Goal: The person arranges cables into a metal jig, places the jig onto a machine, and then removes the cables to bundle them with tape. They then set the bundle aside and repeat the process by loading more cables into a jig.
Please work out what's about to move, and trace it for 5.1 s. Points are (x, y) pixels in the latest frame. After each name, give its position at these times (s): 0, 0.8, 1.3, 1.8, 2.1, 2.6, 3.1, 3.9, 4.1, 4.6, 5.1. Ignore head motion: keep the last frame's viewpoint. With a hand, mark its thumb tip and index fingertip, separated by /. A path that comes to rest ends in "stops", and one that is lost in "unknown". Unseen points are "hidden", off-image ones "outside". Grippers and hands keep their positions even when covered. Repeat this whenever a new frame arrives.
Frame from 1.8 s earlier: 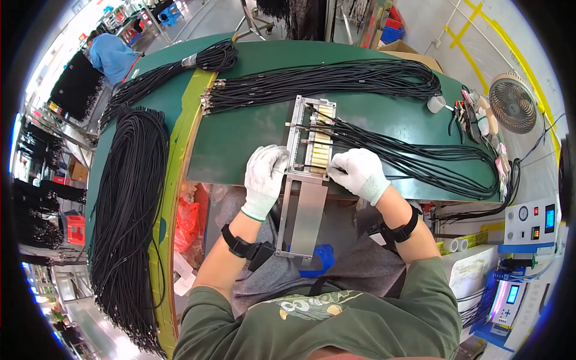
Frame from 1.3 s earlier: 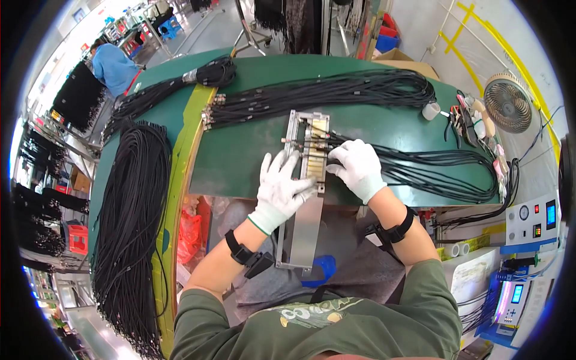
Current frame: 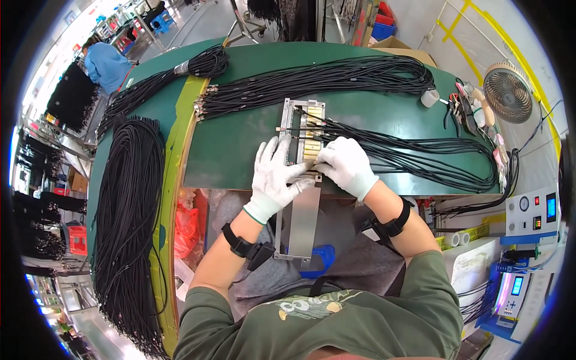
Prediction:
left hand: (307, 176)/(307, 160) (288, 159)/(282, 157) (283, 156)/(280, 149) (310, 170)/(309, 158) (300, 157)/(294, 153) (280, 150)/(274, 150) (277, 148)/(274, 143) (310, 168)/(309, 151) (311, 165)/(311, 153) (305, 154)/(300, 145) (278, 141)/(275, 138)
right hand: (320, 165)/(324, 160) (315, 167)/(316, 161) (323, 161)/(327, 158) (335, 142)/(339, 138) (318, 159)/(322, 154) (316, 163)/(314, 157) (329, 147)/(326, 144) (326, 148)/(323, 140) (340, 123)/(342, 115) (316, 143)/(318, 136) (329, 148)/(330, 145)

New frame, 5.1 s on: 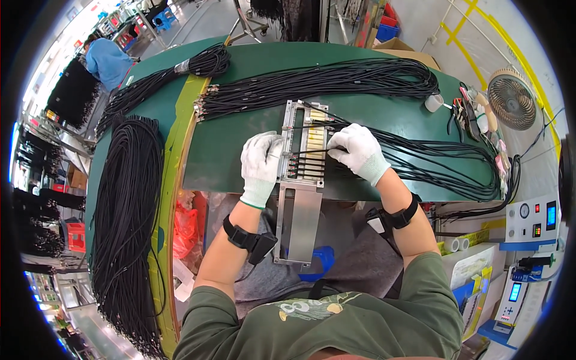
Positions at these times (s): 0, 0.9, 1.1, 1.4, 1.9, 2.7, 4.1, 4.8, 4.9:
left hand: (279, 144)/(276, 141) (304, 153)/(302, 141) (292, 148)/(291, 137) (310, 163)/(310, 150) (310, 165)/(313, 155) (299, 148)/(296, 143) (312, 163)/(313, 151) (301, 144)/(295, 137) (306, 145)/(299, 140)
right hand: (332, 152)/(332, 149) (334, 151)/(333, 146) (330, 146)/(328, 141) (330, 156)/(327, 150) (343, 140)/(347, 136) (309, 155)/(312, 151) (337, 135)/(339, 129) (327, 138)/(331, 136) (313, 146)/(317, 144)

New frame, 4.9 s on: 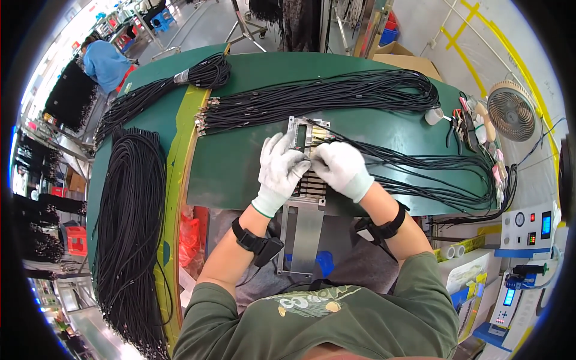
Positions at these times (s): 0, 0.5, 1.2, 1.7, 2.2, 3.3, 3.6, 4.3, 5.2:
left hand: (308, 162)/(301, 157) (282, 153)/(280, 150) (314, 172)/(315, 159) (304, 158)/(298, 150) (297, 153)/(290, 150) (313, 167)/(316, 156) (305, 157)/(304, 151) (300, 151)/(299, 147) (285, 144)/(283, 141)
right hand: (314, 163)/(318, 160) (332, 162)/(336, 159) (329, 163)/(333, 159) (345, 134)/(349, 131) (319, 166)/(319, 159) (336, 141)/(341, 137) (341, 139)/(345, 136) (339, 132)/(341, 126) (327, 150)/(328, 147)

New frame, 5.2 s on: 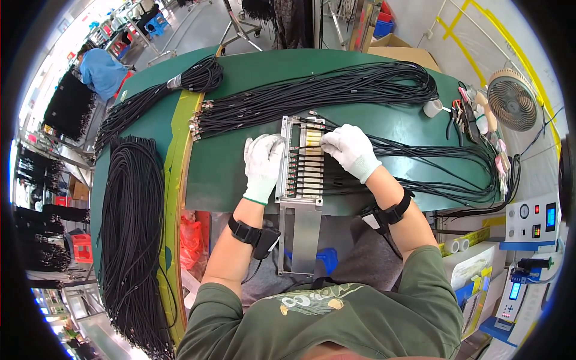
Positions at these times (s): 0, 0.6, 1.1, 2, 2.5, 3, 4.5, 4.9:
left hand: (280, 144)/(278, 140) (308, 160)/(309, 147) (298, 147)/(292, 145) (295, 147)/(293, 136) (308, 159)/(309, 145) (287, 137)/(281, 135) (294, 143)/(292, 133) (303, 153)/(303, 140)
right hand: (323, 147)/(325, 145) (333, 129)/(337, 127) (309, 153)/(312, 146) (324, 145)/(327, 142) (335, 133)/(338, 129) (329, 137)/(331, 133) (323, 138)/(321, 132) (336, 131)/(340, 125)

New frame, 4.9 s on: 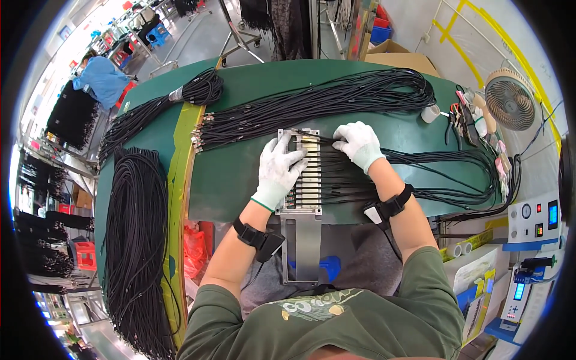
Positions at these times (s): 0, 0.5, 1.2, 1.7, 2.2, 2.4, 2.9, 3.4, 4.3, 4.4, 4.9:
metal jig with hinged lid: (301, 205) (310, 211) stops
left hand: (303, 163)/(303, 151) (319, 172)/(320, 163) (313, 164)/(312, 158) (313, 163)/(310, 160) (309, 160)/(307, 160) (302, 156)/(299, 156) (295, 151)/(294, 146) (321, 167)/(319, 151) (303, 150)/(299, 149) (307, 155)/(304, 152) (308, 157)/(310, 157)
right hand: (335, 140)/(339, 134) (344, 146)/(348, 143) (322, 168)/(325, 161) (322, 168)/(325, 161) (317, 166)/(318, 157) (330, 164)/(331, 156) (340, 157)/(342, 156) (335, 156)/(338, 153) (325, 155)/(326, 147) (317, 159)/(317, 150) (319, 159)/(319, 151)

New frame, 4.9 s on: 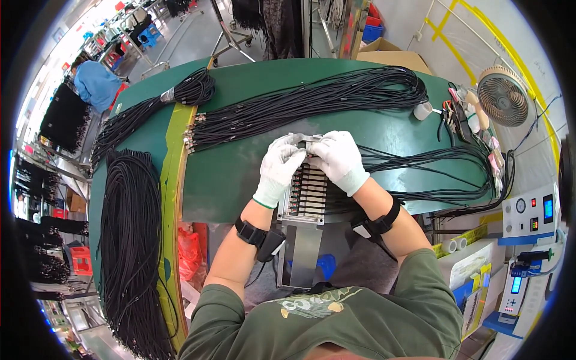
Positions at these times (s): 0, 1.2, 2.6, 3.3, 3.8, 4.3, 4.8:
left hand: (301, 155)/(302, 155) (313, 164)/(313, 147) (305, 152)/(301, 148) (305, 153)/(301, 151) (296, 147)/(291, 148) (287, 143)/(284, 142) (287, 145)/(285, 142)
right hand: (312, 158)/(312, 150) (335, 147)/(337, 144) (314, 157)/(318, 152) (314, 158)/(320, 152) (320, 155)/(323, 150) (331, 144)/(335, 144) (330, 150)/(326, 145)

